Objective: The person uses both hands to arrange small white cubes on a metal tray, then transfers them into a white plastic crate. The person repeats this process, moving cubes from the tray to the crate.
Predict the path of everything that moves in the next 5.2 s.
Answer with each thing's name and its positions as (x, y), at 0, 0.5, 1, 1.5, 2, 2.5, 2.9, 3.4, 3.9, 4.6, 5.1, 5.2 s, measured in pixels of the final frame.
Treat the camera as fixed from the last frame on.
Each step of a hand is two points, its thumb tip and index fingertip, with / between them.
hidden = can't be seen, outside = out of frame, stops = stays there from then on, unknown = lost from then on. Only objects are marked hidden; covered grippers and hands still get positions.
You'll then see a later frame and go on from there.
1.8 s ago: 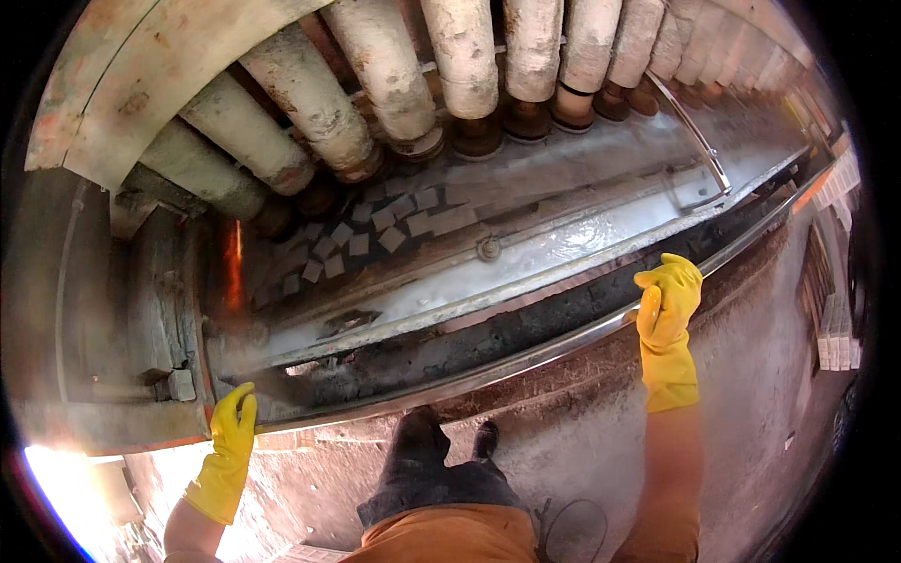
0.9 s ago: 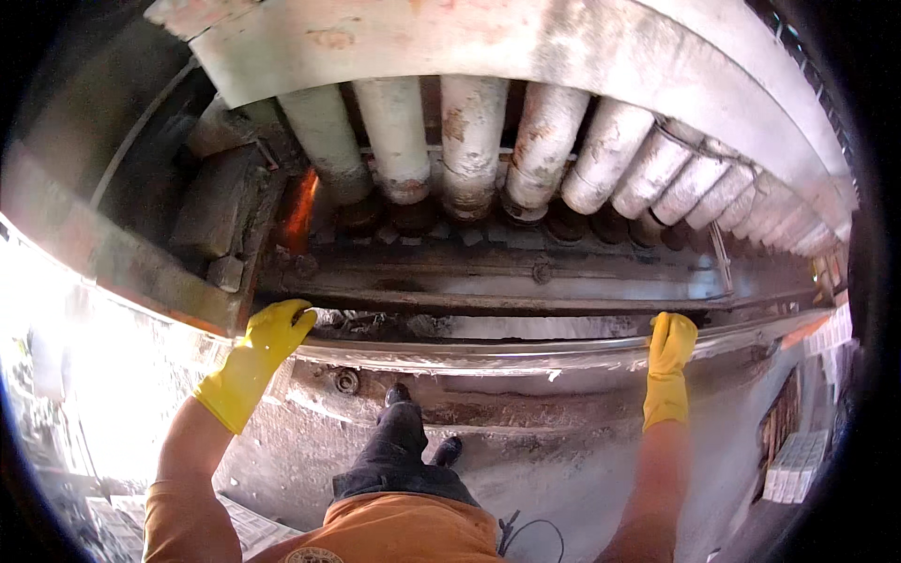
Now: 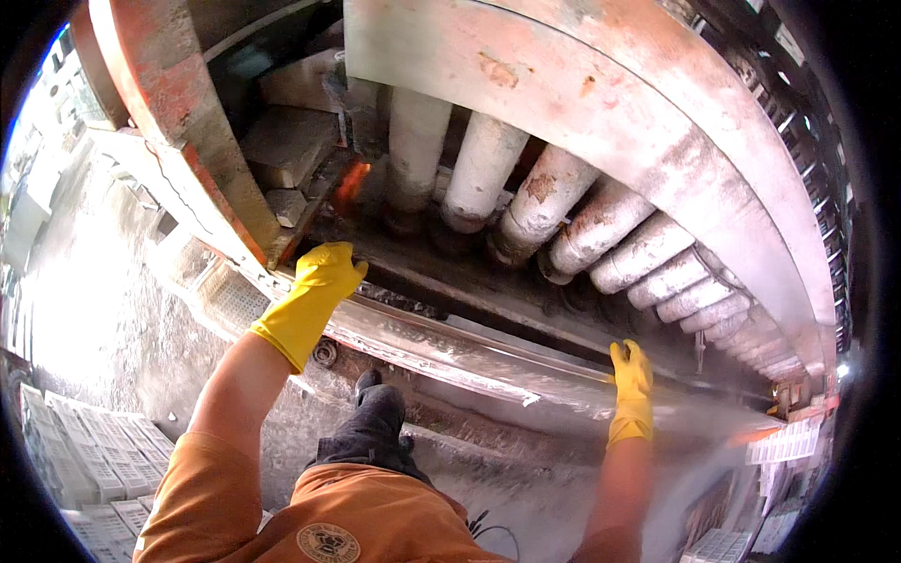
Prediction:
left hand: (363, 264)/(344, 255) (360, 284)/(341, 268) (351, 292)/(332, 274) (350, 296)/(334, 281) (343, 299)/(331, 286) (343, 306)/(329, 293) (350, 324)/(335, 303) (376, 293)/(375, 261) (419, 257)/(381, 233) (413, 294)/(403, 263) (247, 464)/(241, 459) (243, 497)/(237, 498)
right hand: (615, 344)/(625, 343) (613, 366)/(630, 363) (606, 378)/(621, 376) (604, 384)/(619, 382) (599, 396)/(613, 394) (597, 398)/(610, 396) (606, 399)/(617, 399) (557, 410)/(557, 416) (564, 413)/(562, 416) (581, 373)/(583, 387) (592, 344)/(595, 360) (597, 343)/(603, 353)

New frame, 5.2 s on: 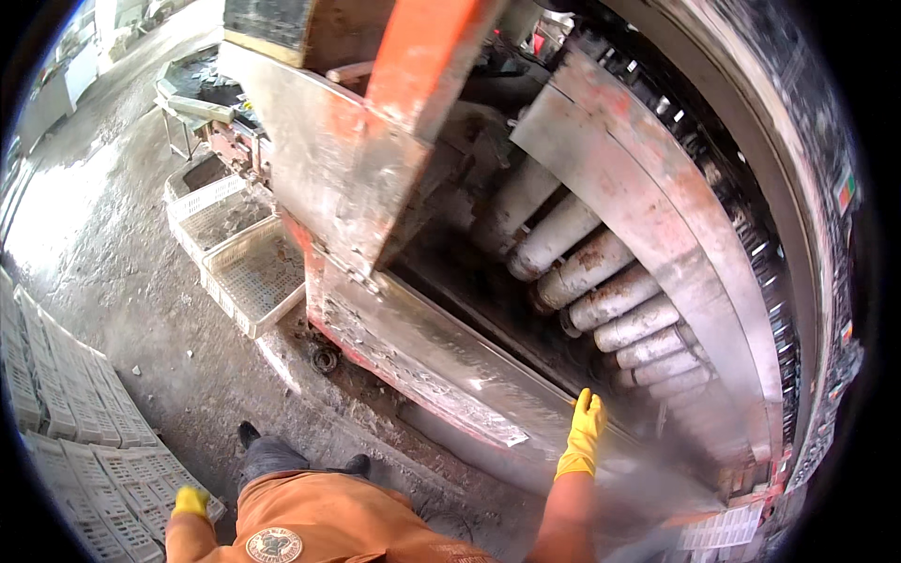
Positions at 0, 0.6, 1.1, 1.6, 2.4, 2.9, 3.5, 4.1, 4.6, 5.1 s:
left hand: (208, 485)/(199, 485) (140, 411)/(135, 408) (131, 356)/(126, 357) (165, 169)/(164, 155) (217, 115)/(211, 106) (213, 116)/(207, 108) stops
right hand: (582, 388)/(585, 399) (426, 273)/(435, 280) (451, 314)/(465, 316) (334, 349)/(344, 359) (372, 188)/(398, 197) (388, 206)/(418, 218) (413, 204)/(439, 214) (386, 180)/(402, 180) (397, 201)/(420, 212) (350, 174)/(363, 169)

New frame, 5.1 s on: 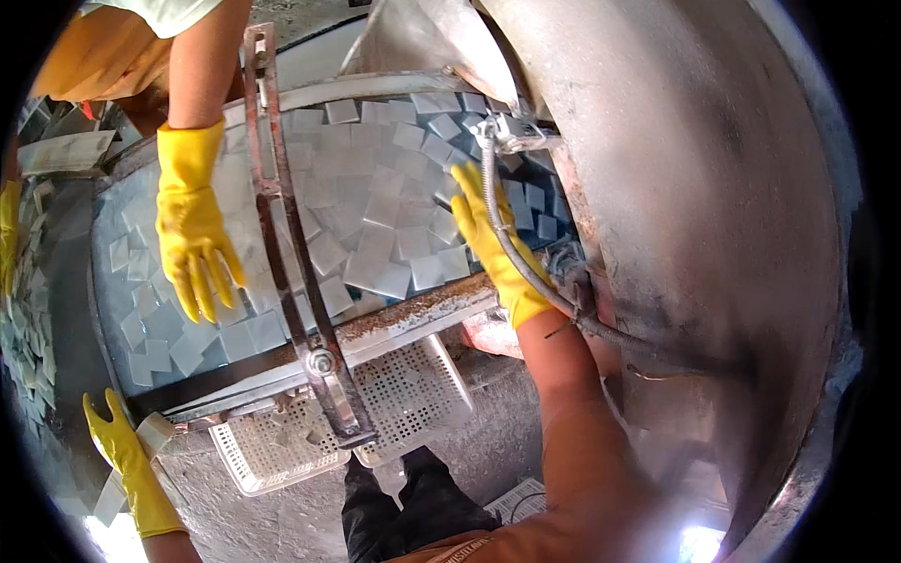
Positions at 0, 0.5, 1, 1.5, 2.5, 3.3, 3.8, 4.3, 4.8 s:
left hand: (105, 392)/(84, 393) (110, 386)/(89, 388) (112, 386)/(91, 388) (111, 388)/(89, 389) (120, 381)/(94, 376) (343, 298)/(317, 244) (192, 337)/(155, 304) (269, 325)/(218, 293) (251, 303)/(220, 259)
right hand: (464, 201)/(466, 172) (497, 184)/(511, 163) (487, 224)/(497, 208) (358, 246)/(369, 190) (474, 288)/(487, 295) (467, 284)/(497, 307) (467, 290)/(489, 305) (468, 284)/(493, 298) (465, 287)/(494, 299)

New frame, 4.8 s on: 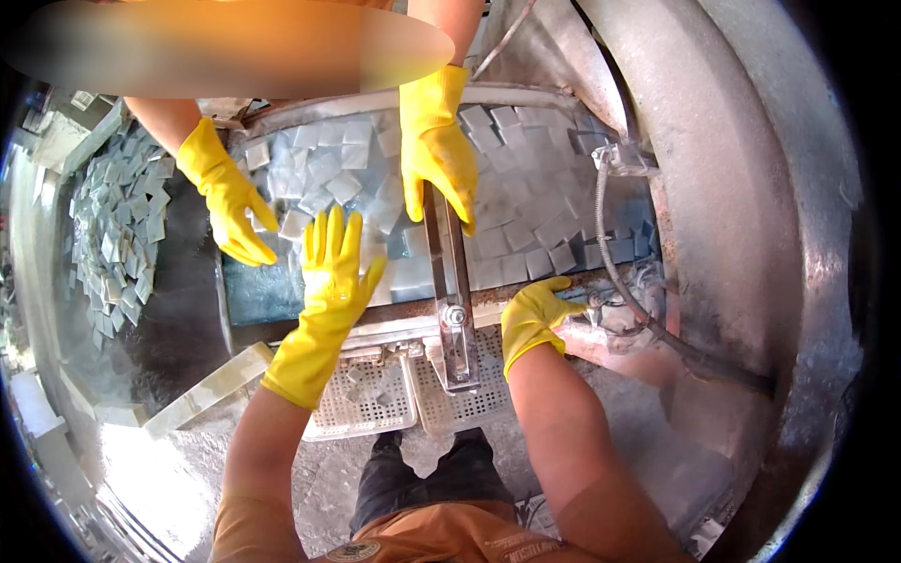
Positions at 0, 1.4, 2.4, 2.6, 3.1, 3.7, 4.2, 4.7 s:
left hand: (377, 260)/(358, 215) (398, 278)/(380, 230) (361, 310)/(329, 285) (332, 308)/(292, 280) (333, 290)/(319, 265) (348, 326)/(305, 297) (206, 437)/(176, 419) (149, 284)/(128, 258)
right hand: (560, 284)/(582, 300) (551, 287)/(574, 294) (539, 293)/(559, 279) (540, 284)/(561, 278) (540, 296)/(560, 280) (531, 282)/(552, 267) (517, 307)/(538, 278) (474, 297)/(506, 296)

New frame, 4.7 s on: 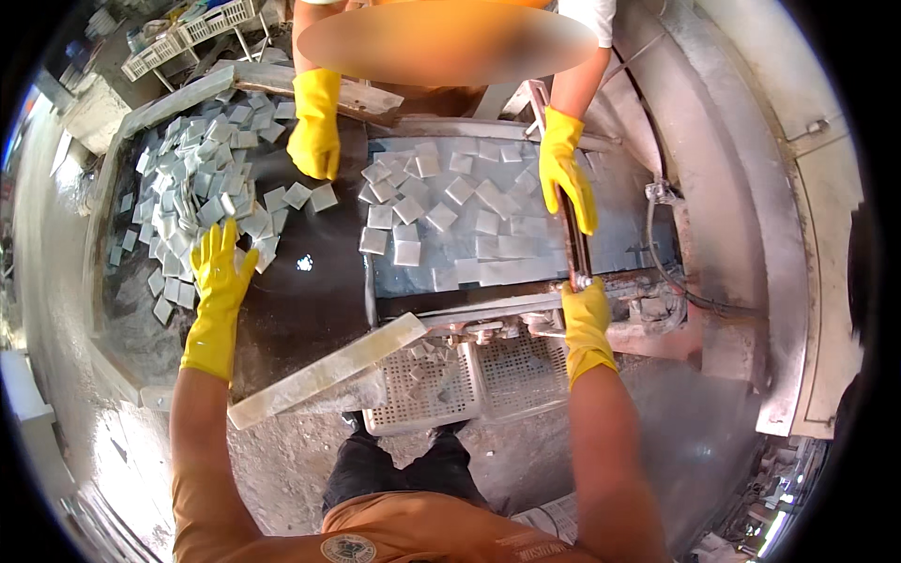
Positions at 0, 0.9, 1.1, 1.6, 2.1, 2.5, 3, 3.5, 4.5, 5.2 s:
small white square tile: (263, 253) (307, 273) (309, 276) (291, 300) (369, 301) (369, 301) (369, 301) (417, 277) hidden hidden
left hand: (251, 253)/(229, 221) (290, 266)/(277, 234) (321, 233)/(317, 203) (280, 285)/(249, 264) (269, 304)/(241, 282) (269, 275)/(239, 246) (308, 297)/(297, 251) (405, 284)/(391, 231) (464, 277)/(482, 251) (433, 297)/(430, 249)

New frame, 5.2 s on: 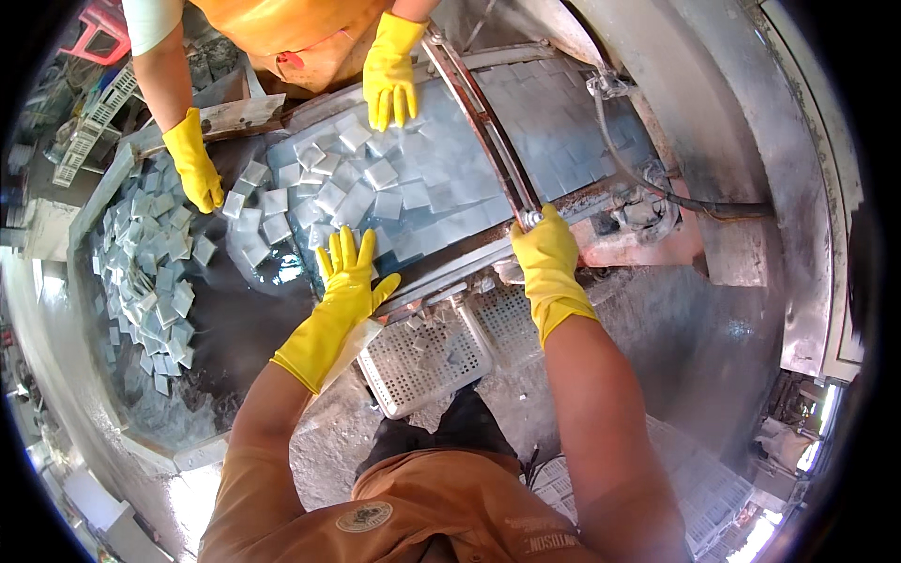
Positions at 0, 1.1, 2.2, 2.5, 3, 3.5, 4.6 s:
small white square tile: hidden (332, 280) (333, 290) (333, 291) (316, 269) (345, 239) (359, 236)
left hand: (389, 279)/(367, 232) (333, 293)/(332, 272) (344, 292)/(341, 261) (347, 294)/(338, 267) (306, 270)/(306, 265) (352, 246)/(347, 234) (363, 242)/(360, 225)

